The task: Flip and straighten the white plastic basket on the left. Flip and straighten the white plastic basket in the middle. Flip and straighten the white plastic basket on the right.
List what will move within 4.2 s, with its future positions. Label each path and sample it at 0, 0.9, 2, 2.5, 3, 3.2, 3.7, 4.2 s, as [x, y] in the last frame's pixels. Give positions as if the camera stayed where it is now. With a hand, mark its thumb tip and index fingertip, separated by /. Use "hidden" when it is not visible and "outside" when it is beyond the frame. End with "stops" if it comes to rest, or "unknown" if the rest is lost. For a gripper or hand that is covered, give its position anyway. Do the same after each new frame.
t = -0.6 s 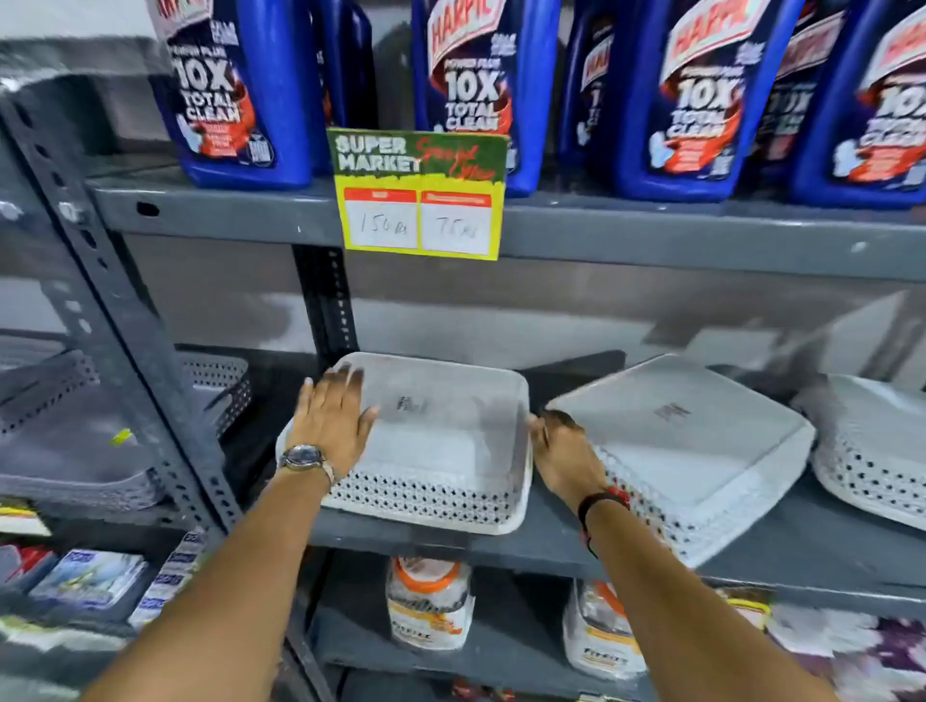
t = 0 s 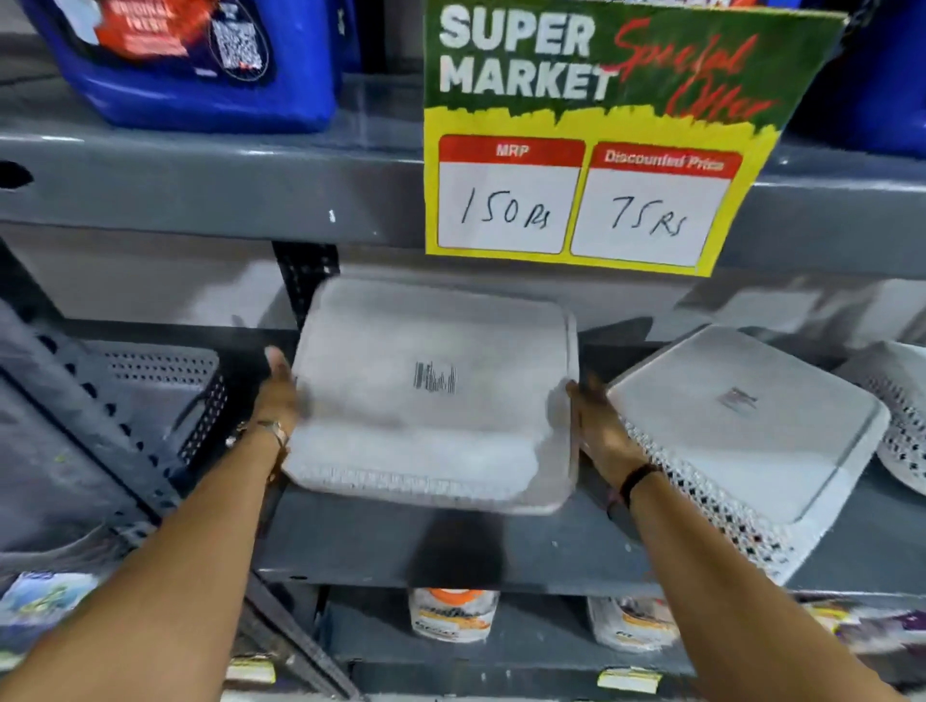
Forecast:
white perforated plastic basket: [431, 394] [430, 451] [445, 443] stops
white perforated plastic basket: [745, 441] [745, 441] [724, 411] [759, 417] [703, 456] [700, 457] [640, 455] [640, 455]
white perforated plastic basket: [894, 405] [894, 405] [894, 405] [894, 405] [894, 405] [894, 405] outside outside
left hand: [287, 357]/[286, 364] [287, 424]/[281, 432] [652, 361]/[628, 418] [653, 353]/[696, 370] [654, 398]/[617, 401] [660, 396]/[617, 402] [913, 358]/[862, 354] [920, 336]/[887, 347]
right hand: [565, 384]/[544, 383] [587, 449]/[576, 453] unknown

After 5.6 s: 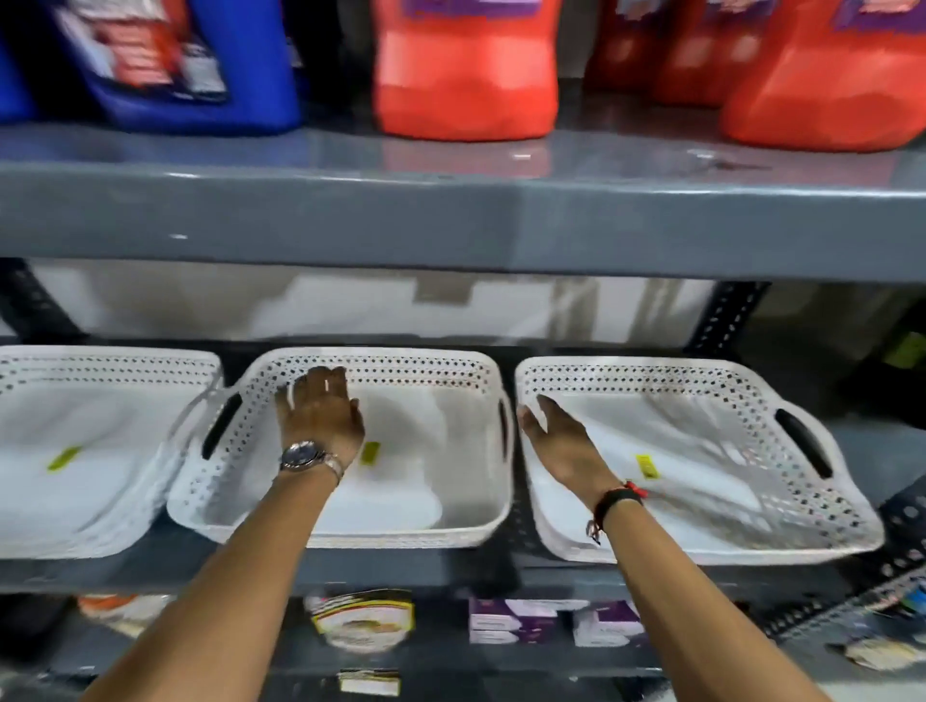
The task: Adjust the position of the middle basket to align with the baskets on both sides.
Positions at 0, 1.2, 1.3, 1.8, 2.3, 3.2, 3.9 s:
white perforated plastic basket: [359, 449] [391, 455] [392, 450] [394, 434] [388, 452] [390, 460] [390, 460]
white perforated plastic basket: [680, 460] [620, 448] stops
left hand: [352, 401]/[335, 366] [206, 424]/[216, 373] [210, 418]/[223, 366] [224, 401]/[234, 362] [203, 427]/[217, 375] [203, 432]/[211, 386] [214, 420]/[208, 384]
right hand: [517, 407]/[535, 392] [505, 421]/[503, 386] [505, 415]/[503, 381] [507, 405]/[503, 368] [504, 423]/[511, 388] [507, 439]/[506, 392] [501, 425]/[510, 385]

